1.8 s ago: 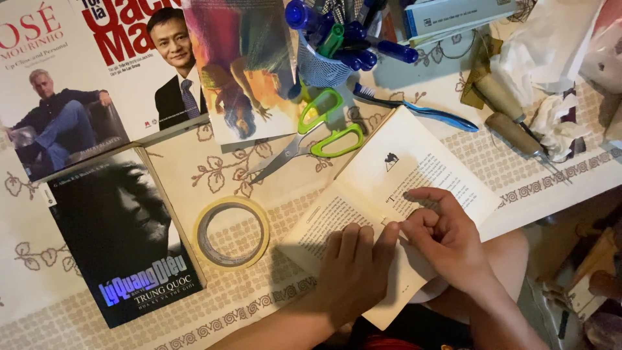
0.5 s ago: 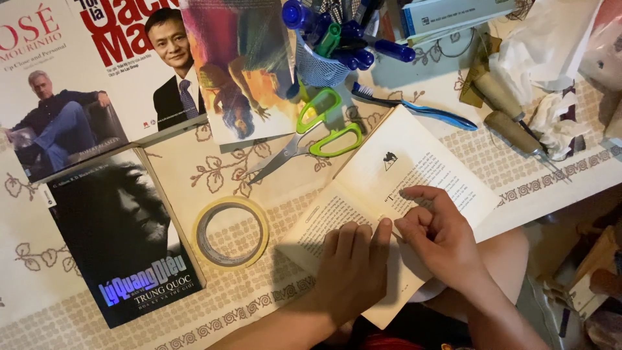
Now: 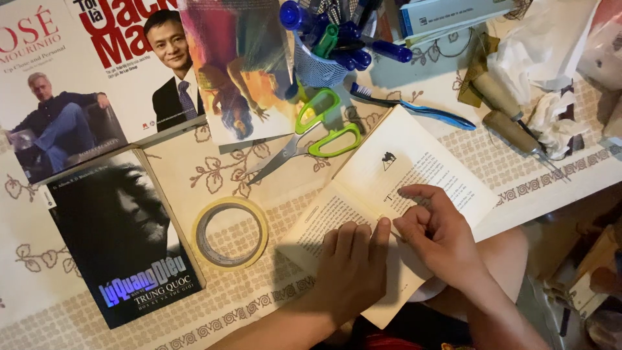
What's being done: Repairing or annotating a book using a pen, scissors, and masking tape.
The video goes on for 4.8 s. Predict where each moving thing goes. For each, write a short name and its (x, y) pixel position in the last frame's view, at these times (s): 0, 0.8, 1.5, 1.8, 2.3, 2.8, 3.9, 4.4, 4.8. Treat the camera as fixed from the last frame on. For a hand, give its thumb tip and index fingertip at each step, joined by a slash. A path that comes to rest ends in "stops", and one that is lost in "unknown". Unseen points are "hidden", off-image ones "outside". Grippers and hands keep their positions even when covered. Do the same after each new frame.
left hand: (379, 246)/(383, 220) (378, 248)/(382, 217) (383, 251)/(389, 220) (382, 252)/(391, 221) (385, 255)/(390, 222) (385, 254)/(394, 220) (394, 235)/(391, 220) (416, 234)/(391, 223) (436, 266)/(389, 210)
right hand: (400, 221)/(401, 194) (401, 220)/(402, 195) (405, 233)/(409, 202) (427, 237)/(422, 208) (422, 244)/(421, 209) (420, 245)/(421, 209) (433, 250)/(435, 207) (449, 262)/(440, 238) (448, 262)/(439, 242)

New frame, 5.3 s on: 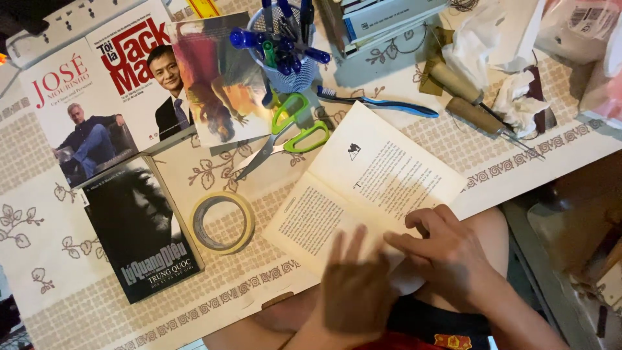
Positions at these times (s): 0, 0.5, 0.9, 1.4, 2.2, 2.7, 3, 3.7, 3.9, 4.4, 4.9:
blue and black toothbrush: (378, 102) (378, 102) (378, 109) (472, 113) (419, 183) (414, 167) (418, 169) (430, 197) (441, 207) (415, 191) (428, 221)
left hand: (393, 285)/(389, 249) (405, 295)/(381, 244) (406, 279)/(384, 226) (402, 276)/(387, 237) (350, 236)/(352, 219) (345, 241)/(348, 225) stops
right hand: (408, 239)/(389, 240) (434, 195)/(417, 183) (407, 119)/(415, 110) (493, 150)/(497, 143) (361, 197)/(354, 198) (366, 192)/(357, 193) (367, 194)/(366, 197) (374, 210)/(375, 215) (386, 224)/(386, 227) (379, 205)/(364, 202) (395, 217)/(388, 225)

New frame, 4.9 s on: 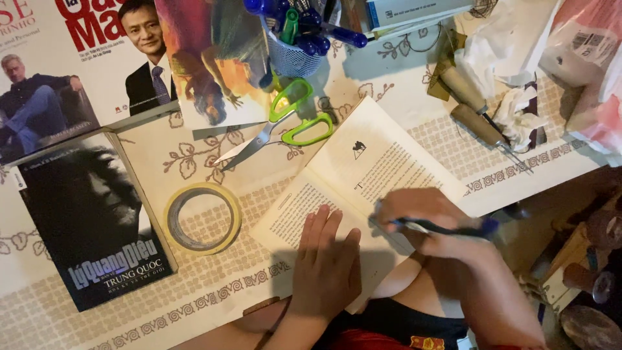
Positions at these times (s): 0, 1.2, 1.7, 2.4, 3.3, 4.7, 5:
blue and black toothbrush: (435, 228) (425, 244) (461, 238) (406, 247) (354, 259) (331, 255) (312, 243)
left hand: (350, 248)/(358, 233) (348, 250)/(357, 235) (350, 253)/(355, 235) (360, 273)/(365, 260) (339, 289)/(350, 257) (320, 271)/(326, 263) (309, 261)/(310, 251)
right hand: (403, 222)/(397, 231) (384, 222)/(378, 228) (400, 234)/(391, 229) (412, 266)/(403, 260) (410, 256)/(395, 249) (407, 260)/(394, 256) (405, 260)/(393, 256)

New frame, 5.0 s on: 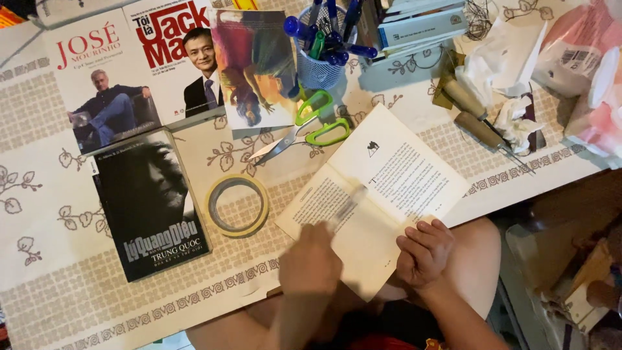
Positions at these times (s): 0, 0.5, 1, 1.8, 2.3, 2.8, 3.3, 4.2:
blue and black toothbrush: (328, 229) (357, 250) (288, 203) (293, 212) (424, 269) (452, 198) (433, 189) (430, 192)
left hand: (325, 245)/(326, 237) (346, 264)/(352, 254) (294, 209)/(289, 205) (299, 220)/(294, 212) (398, 279)/(405, 254) (363, 227)/(396, 216) (370, 236)/(385, 217) (333, 229)/(353, 234)
right hand: (413, 245)/(401, 241) (414, 244)/(402, 242) (411, 244)/(400, 239) (411, 245)/(401, 242) (424, 271)/(417, 258) (476, 209)/(436, 189) (456, 192)/(416, 187) (447, 199)/(412, 201)

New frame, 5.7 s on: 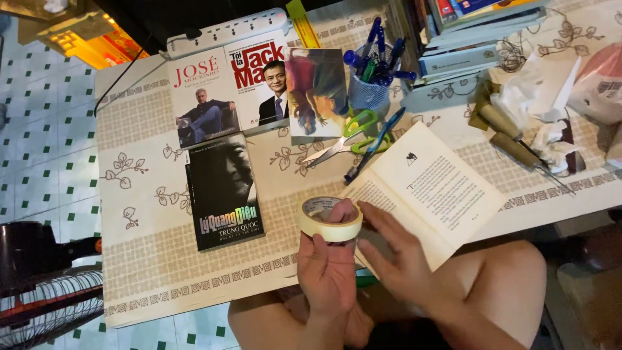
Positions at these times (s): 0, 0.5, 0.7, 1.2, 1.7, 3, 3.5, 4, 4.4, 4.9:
roll of yellow masking tape: (330, 218) (354, 234) (385, 240) (444, 245) (428, 224) (456, 242) (456, 219) (433, 218) (433, 218) (438, 222)
left hand: (318, 236)/(322, 205) (378, 266)/(381, 233) (418, 275)/(421, 249) (454, 270)/(443, 276) (446, 254)/(447, 251) (394, 269)/(399, 241) (442, 282)/(443, 259) (423, 256)/(409, 240) (441, 229)/(448, 211) (447, 248)/(452, 229)
right hand: (363, 239)/(365, 203) (399, 222)/(377, 208) (418, 211)/(385, 206) (469, 231)/(434, 209) (454, 271)/(438, 239) (445, 204)/(439, 197) (444, 190)/(440, 186) (425, 212)/(420, 205) (399, 225)/(394, 218) (413, 254)/(403, 243)

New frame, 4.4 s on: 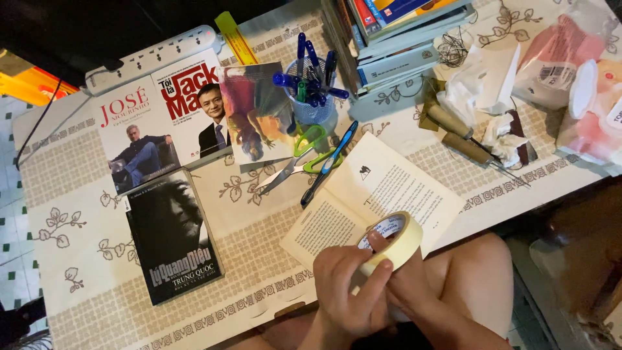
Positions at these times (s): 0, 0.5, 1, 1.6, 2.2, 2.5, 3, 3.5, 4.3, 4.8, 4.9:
roll of yellow masking tape: (389, 243) (391, 253) (391, 256) (387, 259) (388, 259) (374, 255) (360, 260) (356, 260) (352, 261) (350, 258) (349, 257)
left hand: (380, 285)/(386, 263) (389, 305)/(388, 291) (392, 309)/(395, 292) (391, 310)/(398, 282) (400, 308)/(383, 278) (388, 291)/(380, 290) (374, 291)/(368, 293) (374, 291)/(369, 295) (376, 291)/(370, 292) (368, 283)/(365, 286) (365, 284)/(364, 287)
right hand: (363, 245)/(358, 236) (375, 281)/(365, 268) (371, 264)/(367, 255) (363, 270)/(354, 253) (381, 256)/(372, 240) (401, 279)/(403, 245) (381, 290)/(386, 278) (392, 285)/(383, 294) (386, 283)/(379, 275) (385, 280)/(387, 268) (384, 277)/(383, 268)

